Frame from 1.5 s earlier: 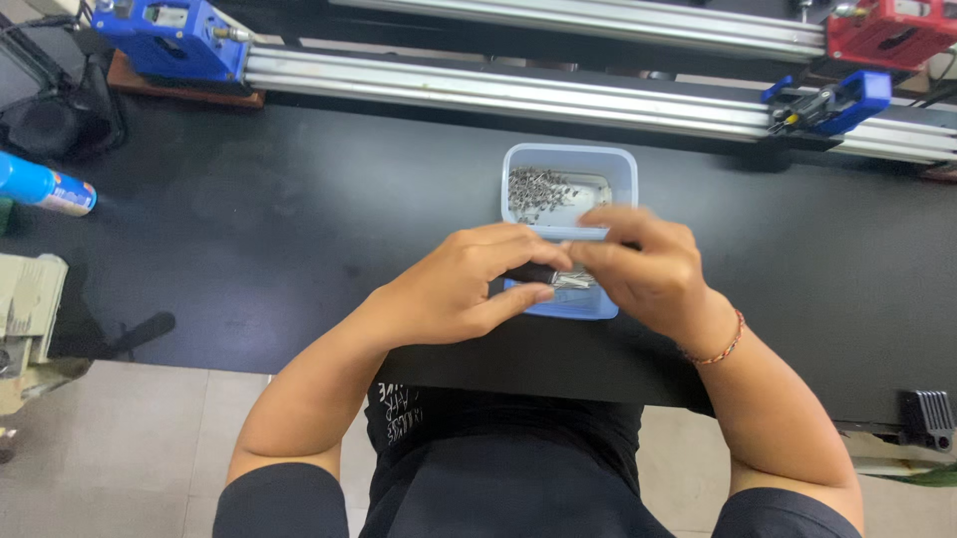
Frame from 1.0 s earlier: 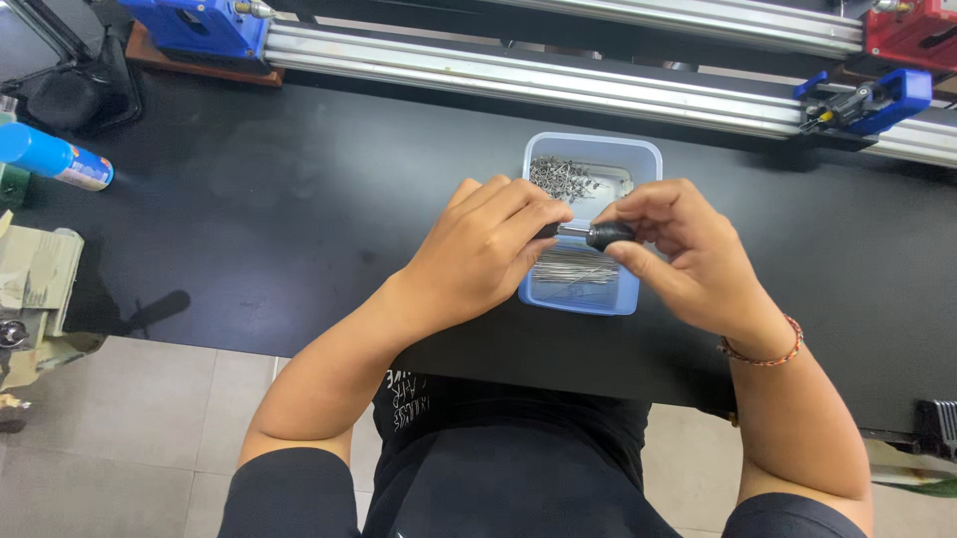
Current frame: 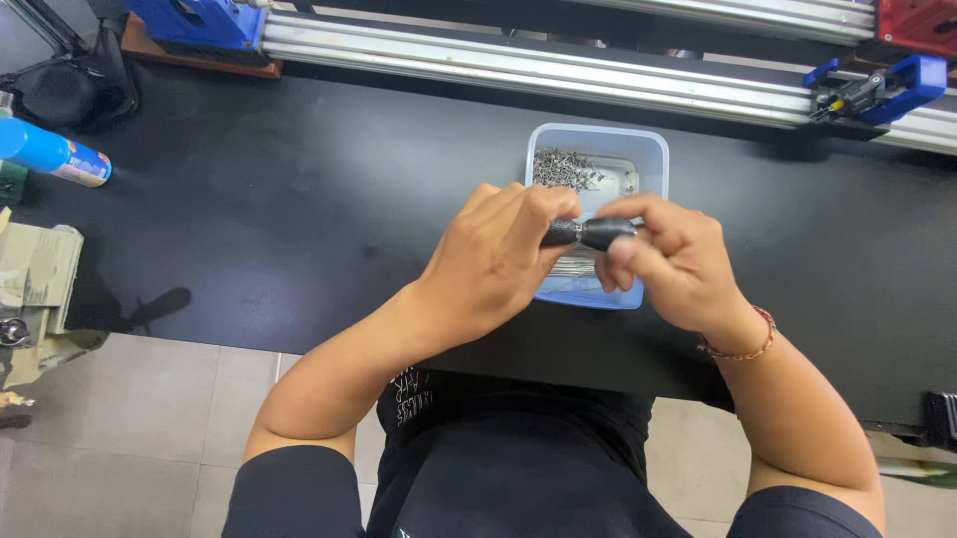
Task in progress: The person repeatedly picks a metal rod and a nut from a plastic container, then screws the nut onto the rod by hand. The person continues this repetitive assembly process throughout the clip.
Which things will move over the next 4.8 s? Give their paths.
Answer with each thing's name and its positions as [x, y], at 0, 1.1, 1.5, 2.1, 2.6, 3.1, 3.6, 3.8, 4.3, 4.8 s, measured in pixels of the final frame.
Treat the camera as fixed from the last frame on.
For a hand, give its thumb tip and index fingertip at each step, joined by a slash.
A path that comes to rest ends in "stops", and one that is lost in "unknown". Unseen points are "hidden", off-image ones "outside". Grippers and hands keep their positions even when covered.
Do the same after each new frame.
black-handled tool with metal pins: [559, 233] [565, 230] [540, 224] [572, 244] [554, 234] [559, 234] [536, 177] [540, 197] [540, 218] [549, 278]
black oval handle with metal socket: [607, 233] [610, 234] [608, 239] [617, 248] [666, 229] [670, 240] [673, 251] hidden hidden hidden
left hand: [569, 240]/[574, 210] [559, 219]/[585, 162] [531, 228]/[585, 216] [569, 235]/[597, 193] [575, 258]/[584, 171] [576, 253]/[587, 187] [500, 171]/[544, 143] [548, 211]/[567, 156] [548, 239]/[579, 183] [580, 313]/[590, 274]
right hand: [615, 245]/[594, 222] [621, 228]/[613, 263] [596, 270]/[615, 224] [597, 269]/[616, 232] [637, 234]/[666, 224] [607, 245]/[604, 234] [605, 230]/[622, 238] [601, 269]/[604, 278] [598, 266]/[619, 278] [608, 277]/[595, 278]

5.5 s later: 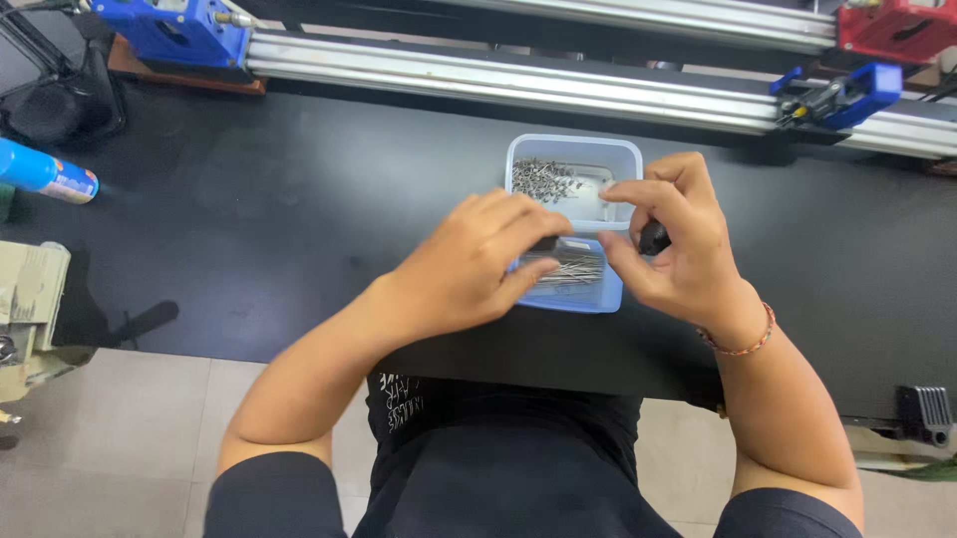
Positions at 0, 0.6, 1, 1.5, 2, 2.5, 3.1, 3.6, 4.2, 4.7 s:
black-handled tool with metal pins: [541, 247] [556, 208] [553, 218] [553, 220] [538, 215] [540, 219] [540, 218] [543, 221] [536, 219] [508, 177]
black oval handle with metal socket: [652, 238] [619, 210] [593, 221] [602, 222] [599, 225] [599, 231] [605, 234] [605, 240] [617, 238] [638, 228]
left hand: [557, 262]/[574, 227] [565, 212]/[578, 191] [561, 223]/[573, 198] [564, 236]/[573, 198] [560, 224]/[581, 203] [529, 224]/[580, 214] [536, 224]/[579, 216] [535, 233]/[579, 220] [565, 224]/[598, 206] [510, 189]/[524, 153]
right hand: [602, 222]/[604, 195] [629, 217]/[630, 207] [603, 237]/[603, 215] [606, 259]/[597, 200] [616, 222]/[610, 179] [630, 214]/[607, 206] [596, 263]/[616, 219] [581, 268]/[604, 225] [593, 258]/[613, 221] [605, 228]/[621, 225]

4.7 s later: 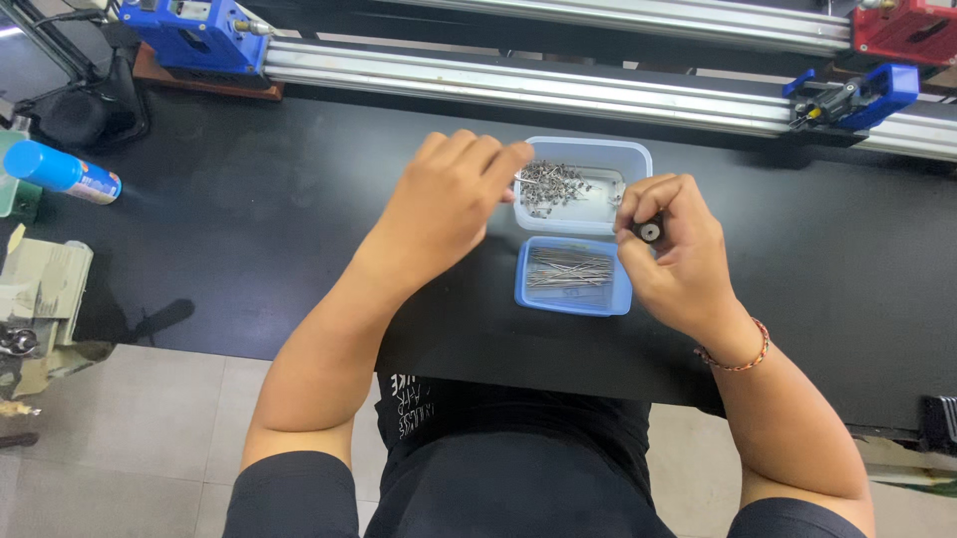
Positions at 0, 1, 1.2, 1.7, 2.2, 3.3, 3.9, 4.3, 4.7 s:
black-handled tool with metal pins: [516, 178] [535, 237] [525, 229] [551, 269] [556, 261] [547, 223] [538, 221] [548, 228] [559, 230]
black oval handle with metal socket: [648, 229] hidden hidden hidden hidden [609, 223] [605, 225] [588, 227] [598, 232]
left hand: [519, 189]/[532, 153] [545, 247]/[553, 232] [548, 242]/[554, 221] [567, 301]/[574, 265] [569, 272]/[577, 248] [553, 227]/[567, 201] [545, 229]/[553, 204] [552, 239]/[566, 210] [563, 232]/[582, 200]
right hand: [614, 228]/[630, 225] [603, 269]/[607, 273] [598, 258]/[599, 262] [610, 249]/[592, 262] [608, 246]/[591, 254] [617, 223]/[614, 205] [606, 239]/[604, 237] [598, 235]/[591, 222] [613, 212]/[593, 273]

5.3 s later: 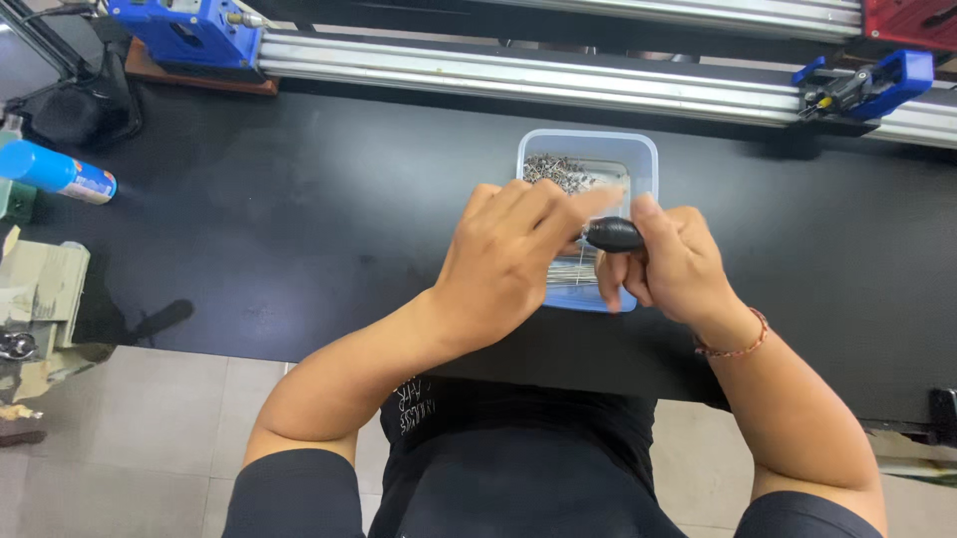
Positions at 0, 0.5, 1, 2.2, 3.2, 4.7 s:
black-handled tool with metal pins: [574, 235] [569, 236] [568, 239] [550, 227] [521, 187] [554, 259]
black oval handle with metal socket: [615, 235] [614, 239] [614, 245] [626, 268] hidden hidden
thin metal rod: [582, 260] [581, 258] [582, 254] [577, 229] hidden hidden
left hand: [542, 224]/[609, 201] [562, 226]/[603, 188] [566, 228]/[606, 181] [563, 249]/[583, 171] [528, 206]/[540, 136] [573, 276]/[592, 255]
right hand: [637, 195]/[632, 294] [636, 203]/[637, 301] [632, 211]/[620, 303] [603, 229]/[579, 219] [586, 280]/[589, 281] [606, 226]/[606, 217]

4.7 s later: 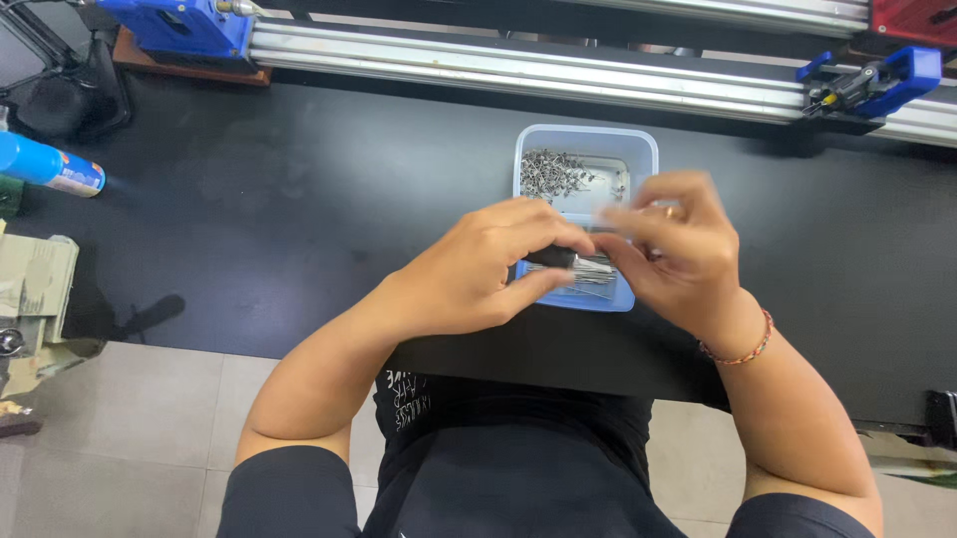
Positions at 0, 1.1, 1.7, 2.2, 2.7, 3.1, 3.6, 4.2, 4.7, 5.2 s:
black-handled tool with metal pins: [552, 257] [546, 225] [550, 225] [557, 230] [558, 234] [535, 222] [542, 218] [519, 175] [531, 255] [550, 262]
black oval handle with metal socket: hidden [597, 227] [595, 226] [603, 231] [605, 234] [596, 234] [642, 234] hidden hidden hidden
left hand: [570, 275]/[591, 253] [555, 240]/[566, 199] [544, 214]/[563, 153] [547, 219]/[578, 170] [561, 233]/[580, 185] [538, 230]/[579, 213] [562, 249]/[572, 143] [525, 189]/[542, 127] [554, 275]/[570, 247] [571, 285]/[587, 264]
right hand: [606, 223]/[606, 214] [600, 255]/[585, 214] [595, 240]/[597, 209] [600, 249]/[607, 213] [601, 257]/[610, 217] [601, 247]/[604, 209] [615, 243]/[636, 227] [570, 282]/[598, 273] [616, 246]/[611, 250] [616, 241]/[599, 252]

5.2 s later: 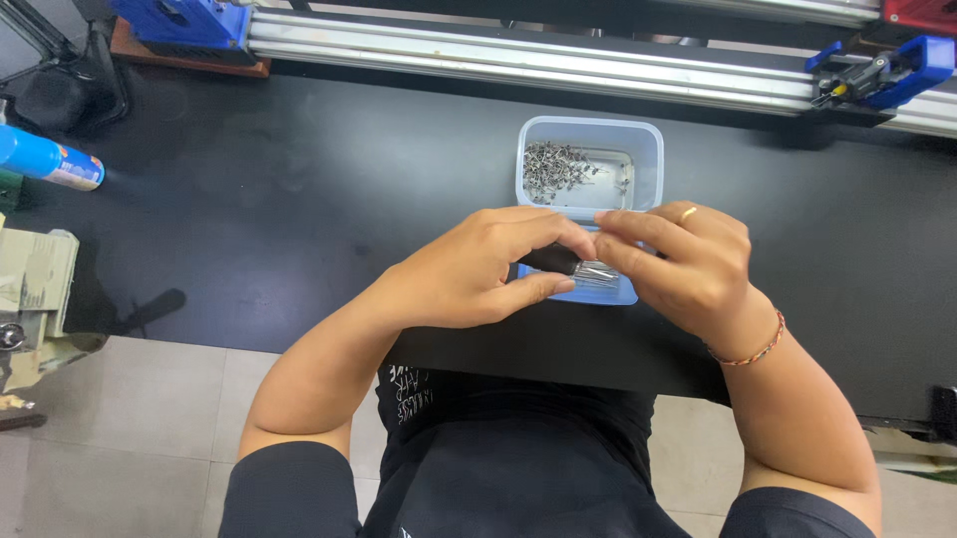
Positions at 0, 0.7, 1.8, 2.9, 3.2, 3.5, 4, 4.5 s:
black-handled tool with metal pins: [552, 259] [552, 214] [550, 218] [537, 216] [557, 224] [538, 218] [542, 222] [543, 233]
black oval handle with metal socket: hidden [633, 233] [591, 217] [603, 230] [604, 228] [598, 232] [604, 236] [626, 241]
left hand: [573, 282]/[590, 260] [553, 218]/[568, 188] [555, 227]/[570, 197] [538, 214]/[584, 209] [567, 217]/[582, 158] [545, 224]/[580, 211] [527, 223]/[587, 213] [567, 260]/[578, 155]
right hand: [619, 237]/[602, 248] [628, 227]/[631, 200] [609, 226]/[599, 200] [624, 195]/[607, 288] [613, 225]/[605, 249] [624, 223]/[609, 197] [635, 211]/[596, 221] [599, 256]/[613, 231]

